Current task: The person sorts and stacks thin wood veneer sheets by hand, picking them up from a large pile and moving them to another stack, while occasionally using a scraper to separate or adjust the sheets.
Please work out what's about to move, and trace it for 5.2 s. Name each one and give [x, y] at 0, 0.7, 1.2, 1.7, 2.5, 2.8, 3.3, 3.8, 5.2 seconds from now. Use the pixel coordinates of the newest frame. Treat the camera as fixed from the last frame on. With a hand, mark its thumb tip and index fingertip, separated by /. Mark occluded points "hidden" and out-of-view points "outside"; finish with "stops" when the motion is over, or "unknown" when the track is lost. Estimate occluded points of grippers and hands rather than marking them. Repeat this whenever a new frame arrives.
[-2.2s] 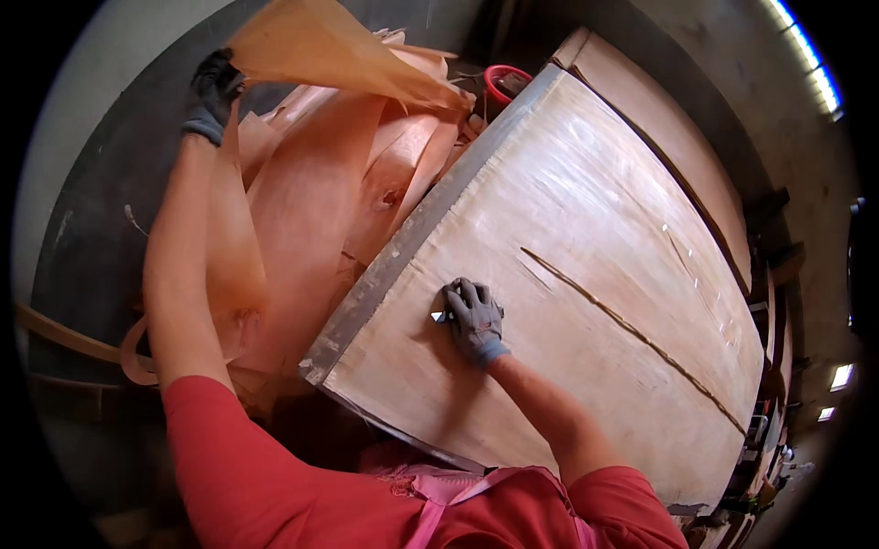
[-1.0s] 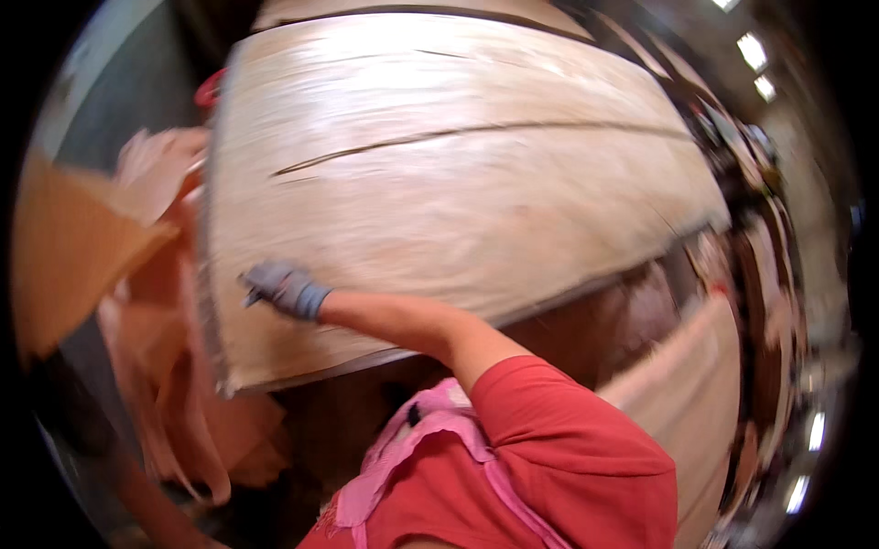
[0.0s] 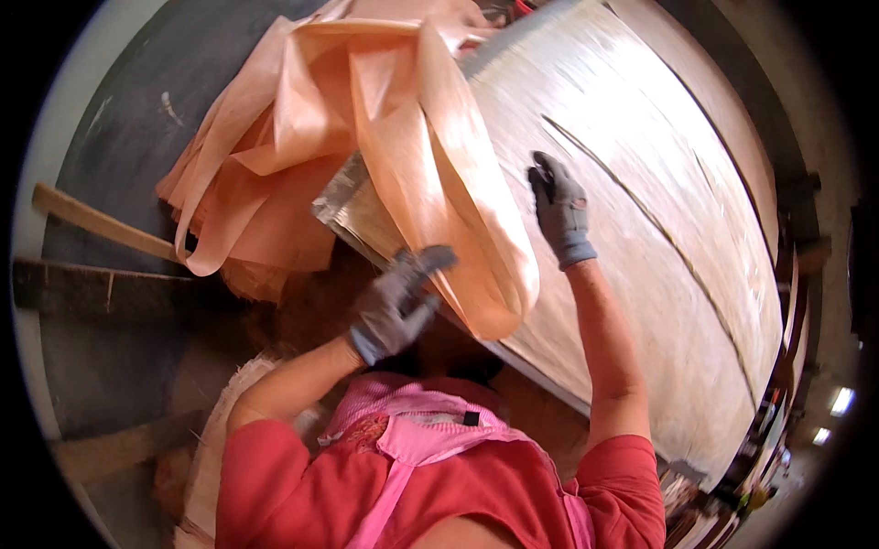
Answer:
long thin orange veneer strip: [460, 220] [461, 195] [398, 220] [402, 217] [377, 98] outside [553, 88] [672, 307] [647, 301]
small black-handled scraper knife: [537, 185] [546, 189] [535, 186] [530, 186] [526, 183] [529, 184] [558, 256] [637, 348] [703, 309]
left hand: [436, 294]/[452, 254] [381, 58]/[383, 59] [354, 69]/[348, 79] [399, 88]/[396, 94] outside outside [664, 78]/[671, 68] [725, 263]/[731, 235] [599, 291]/[592, 277]
right hand: [534, 178]/[538, 157] [548, 189]/[545, 169] [544, 193]/[543, 168] [544, 192]/[543, 168] [533, 188]/[535, 163] [534, 185]/[537, 166] [551, 246]/[569, 228] [641, 348]/[642, 334] [693, 321]/[701, 298]

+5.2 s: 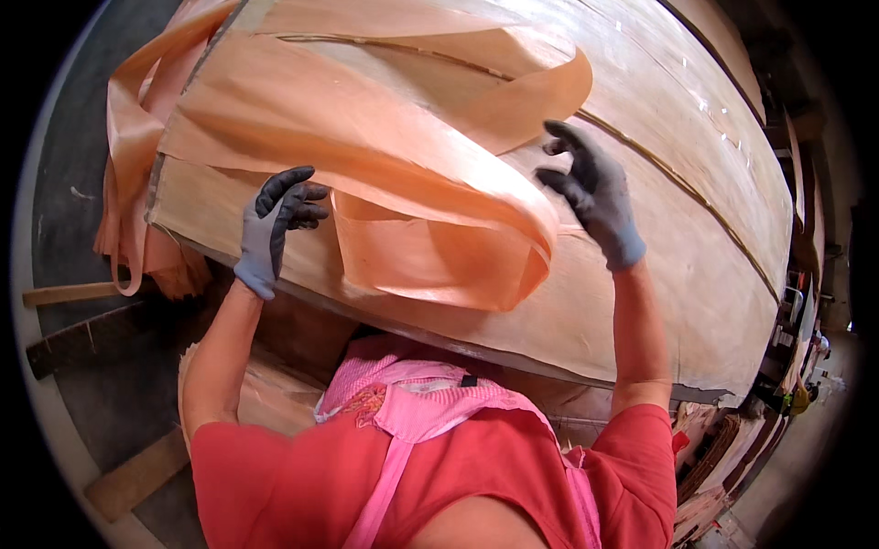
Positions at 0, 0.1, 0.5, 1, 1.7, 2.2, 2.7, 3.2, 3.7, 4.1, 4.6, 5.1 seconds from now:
long thin orange veneer strip: [412, 165] [412, 165] [340, 152] [523, 296] [522, 276] [526, 236] [597, 186] [580, 159] [532, 213] [522, 219] [509, 260] [540, 224]
small black-handled scraper knife: [558, 147] [516, 189] [366, 170] hidden hidden hidden [671, 351] [628, 203] [553, 332] [537, 354] [513, 372] [613, 350]
left hand: [299, 185]/[309, 171] [308, 190]/[318, 176] [287, 217]/[297, 203] [250, 238]/[261, 223] [360, 132]/[364, 111] [433, 122]/[438, 86] [429, 21]/[426, 16] [323, 89]/[332, 77] [353, 130]/[382, 149] [404, 24]/[427, 50] [437, 23]/[449, 40] [223, 5]/outside
right hand: [541, 172]/[548, 131] [489, 208]/[503, 146] [379, 187]/[371, 129] [728, 109]/[726, 93] [717, 394]/[713, 385] [735, 395]/[744, 389] [679, 353]/[694, 335] [632, 178]/[645, 162] [549, 325]/[563, 305] [533, 351]/[548, 326] [512, 368]/[535, 340] [610, 349]/[637, 331]

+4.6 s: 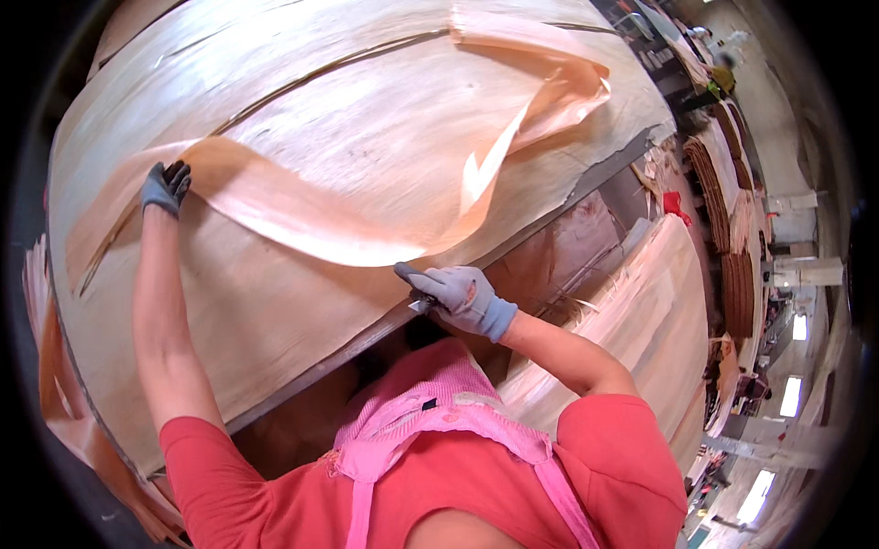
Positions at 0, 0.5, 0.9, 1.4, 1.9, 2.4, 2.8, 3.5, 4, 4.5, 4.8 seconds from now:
long thin orange veneer strip: [350, 236] [351, 189] [344, 204] [396, 186] [442, 167] [503, 134] [527, 119] [529, 109] [445, 142] [428, 179] [512, 161]
small black-handled scraper knife: [423, 302] [485, 197] [476, 211] [531, 158] [516, 54] [673, 173] [700, 120] [668, 106] [606, 131] [607, 146] [608, 154]
left hand: [160, 158]/[177, 158] [49, 293]/[49, 269] [120, 400]/[126, 391] [302, 326]/[296, 298] [359, 271]/[338, 228] [364, 258]/[351, 219] [274, 248]/[248, 221] [228, 278]/[212, 262] [244, 261]/[235, 249] [351, 285]/[349, 256] [391, 251]/[383, 212]
right hand: [423, 299]/[403, 263] [484, 200]/[482, 164] [473, 210]/[469, 186] [528, 155]/[527, 137] [514, 48]/[513, 38] [671, 177]/[671, 175] [698, 118]/[696, 110] [662, 105]/[662, 94] [609, 127]/[603, 120] [654, 125]/[649, 119] [631, 139]/[628, 133]

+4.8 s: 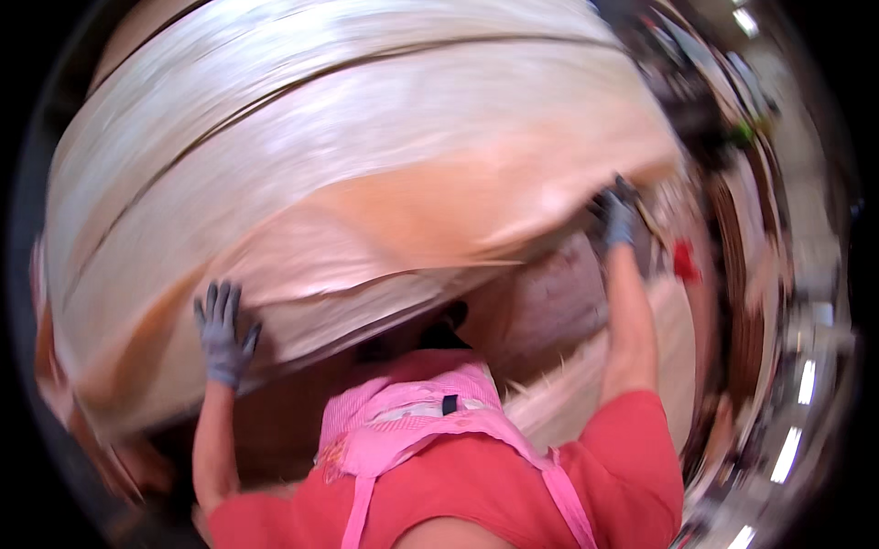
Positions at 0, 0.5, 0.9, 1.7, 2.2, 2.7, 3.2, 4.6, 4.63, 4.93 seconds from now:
long thin orange veneer strip: [412, 220] [444, 206] [443, 203] [516, 202] [516, 194] [539, 178] [542, 144] [481, 208] [481, 208] [548, 177]
small black-handled scraper knife: [568, 206] [570, 223] [547, 243] [647, 196] [657, 178] [666, 181] hidden [646, 183] [646, 183] [635, 175]
left hand: [249, 322]/[235, 287] [213, 296]/[212, 290] [188, 287]/[188, 280] [296, 330]/[298, 308] [289, 322]/[291, 303] [316, 304]/[315, 286] [297, 281]/[292, 274] [456, 243]/[464, 231] [488, 235]/[498, 224] [583, 174]/[595, 156]
right hand: [605, 186]/[605, 176] [598, 201]/[581, 210] [582, 202]/[559, 210] [626, 178]/[640, 178] [643, 167]/[649, 167] [650, 172]/[661, 172] [651, 103]/[663, 99] [635, 178]/[641, 184] [635, 178]/[642, 185] [627, 174]/[634, 178]

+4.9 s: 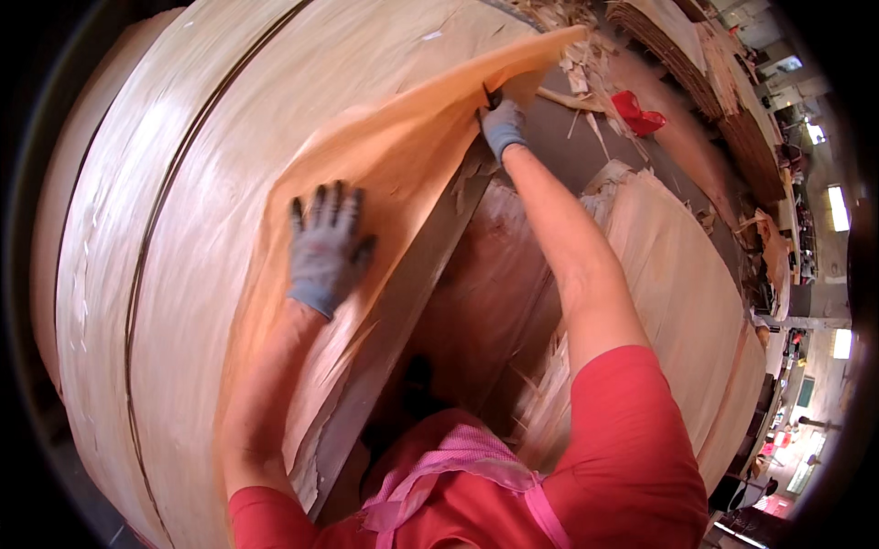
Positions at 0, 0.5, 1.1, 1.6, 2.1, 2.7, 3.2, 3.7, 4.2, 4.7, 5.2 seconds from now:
long thin orange veneer strip: [364, 226] [358, 234] [365, 233] [396, 186] [423, 157] [426, 136] [415, 121] [433, 121] [443, 119] [433, 130] [439, 129]
small black-handled scraper knife: [490, 99] [503, 105] [498, 109] [493, 113] [503, 135] [515, 92] [479, 86] stops
left hand: [366, 236]/[362, 194] [356, 130]/[332, 102] [406, 90]/[391, 116] [416, 82]/[404, 89] [367, 99]/[361, 92] [367, 102]/[363, 91] [416, 36]/[406, 53] [399, 53]/[391, 40] [417, 64]/[410, 36] [424, 41]/[400, 41] [419, 56]/[410, 44]
right hand: [477, 109]/[493, 103] [483, 112]/[501, 103] [478, 105]/[491, 105] [482, 124]/[502, 108] [485, 143]/[505, 125] [508, 96]/[514, 75] [482, 89]/[483, 71] stops

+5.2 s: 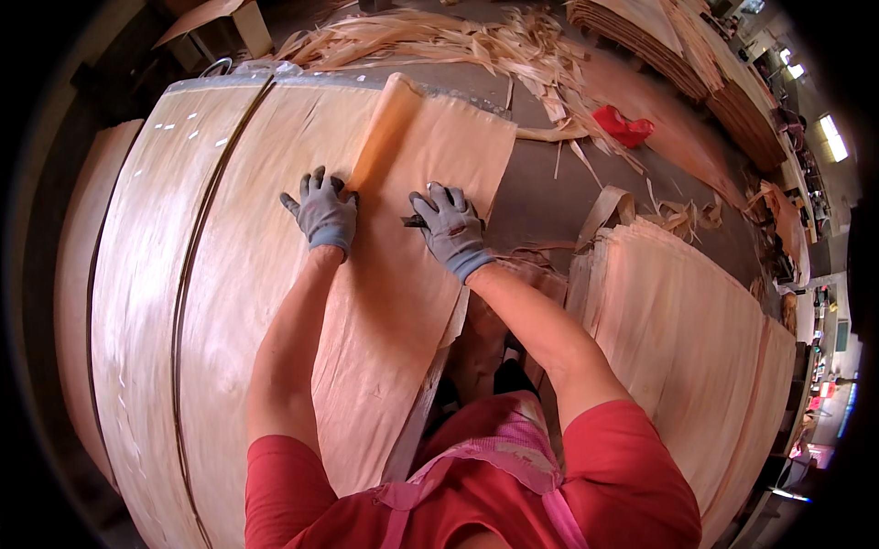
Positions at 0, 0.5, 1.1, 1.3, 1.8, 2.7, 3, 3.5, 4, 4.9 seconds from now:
long thin orange veneer strip: [391, 281] [390, 287] [392, 284] [392, 284] [376, 312] [373, 382] [335, 465] [347, 470] [347, 418] [358, 341]
small black-handled scraper knife: [415, 221] [413, 222] [400, 211] [399, 209] [375, 182] [382, 162] [384, 163] [388, 164] [392, 165] [381, 197]
left hand: [351, 197]/[338, 183] [354, 195]/[360, 177] [352, 204]/[356, 183] [353, 205]/[355, 184] [337, 203]/[325, 200] [292, 455]/[275, 439] outside/[308, 548] outside outside [205, 266]/[177, 248]
right hand: [422, 222]/[415, 197] [422, 221]/[416, 201] [406, 209]/[402, 190] [407, 210]/[399, 185] [384, 186]/[378, 167] [382, 163]/[376, 152] [395, 149]/[390, 136] [393, 143]/[391, 131] [385, 163]/[378, 152] [387, 198]/[374, 177]

